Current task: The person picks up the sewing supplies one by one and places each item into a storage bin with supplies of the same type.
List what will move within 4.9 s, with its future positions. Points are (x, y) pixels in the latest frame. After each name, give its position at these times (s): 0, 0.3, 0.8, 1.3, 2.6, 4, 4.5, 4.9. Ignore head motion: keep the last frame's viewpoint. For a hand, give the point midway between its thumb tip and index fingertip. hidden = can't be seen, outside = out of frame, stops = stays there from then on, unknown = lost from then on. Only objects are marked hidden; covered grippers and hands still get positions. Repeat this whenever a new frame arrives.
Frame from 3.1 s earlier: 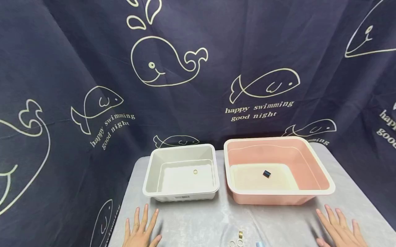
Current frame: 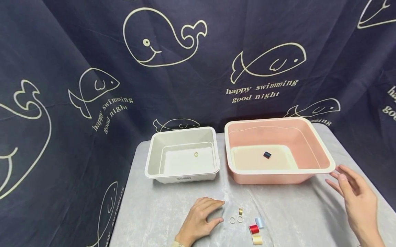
left hand: (228, 213) (231, 215) (236, 217) (238, 221) (246, 225) (262, 235) (262, 237) (262, 238)
right hand: (345, 173) (342, 170) (342, 168) (340, 166) stops

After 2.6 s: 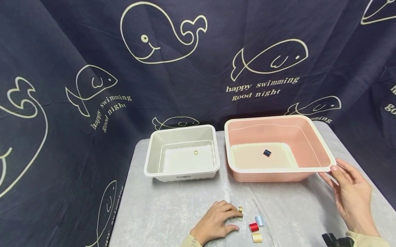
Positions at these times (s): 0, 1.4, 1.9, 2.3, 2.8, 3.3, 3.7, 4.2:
left hand: (246, 224) (263, 234) (262, 235) (262, 237) (268, 229) stops

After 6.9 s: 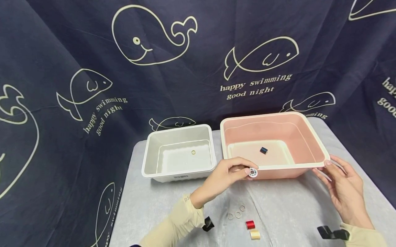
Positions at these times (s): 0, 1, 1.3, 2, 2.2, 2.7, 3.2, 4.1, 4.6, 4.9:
light blue thread spool: (253, 172) (250, 145) (254, 143) (258, 130) (257, 129) (265, 130) (263, 134) (252, 142) (254, 144) (254, 146)
left hand: (259, 171) (257, 147) (260, 144) (264, 132) (264, 130) (271, 130) (268, 134) (254, 142) (257, 146) (255, 147)

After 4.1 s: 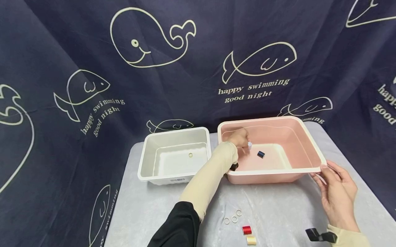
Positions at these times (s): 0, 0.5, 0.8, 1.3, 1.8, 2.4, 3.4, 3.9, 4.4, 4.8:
light blue thread spool: (249, 145) (252, 147) (252, 149) hidden hidden hidden (250, 154) stops
left hand: (252, 146) (254, 149) (253, 150) (255, 152) (254, 152) (255, 152) (265, 142) (283, 146) (281, 170) (269, 183)

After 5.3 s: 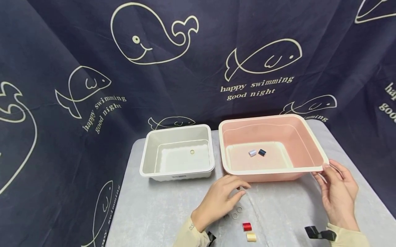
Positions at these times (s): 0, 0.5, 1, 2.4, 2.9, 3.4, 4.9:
left hand: (252, 190) (244, 195) (242, 205) (253, 223) (253, 225) (252, 225) (250, 234)

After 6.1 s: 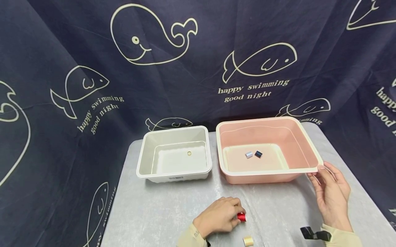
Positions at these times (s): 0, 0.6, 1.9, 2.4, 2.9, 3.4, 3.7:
red thread spool: (241, 217) (240, 203) (244, 173) (245, 161) (247, 154) (250, 147) (254, 145)
left hand: (246, 221) (245, 207) (248, 174) (249, 162) (251, 155) (255, 150) (259, 147)

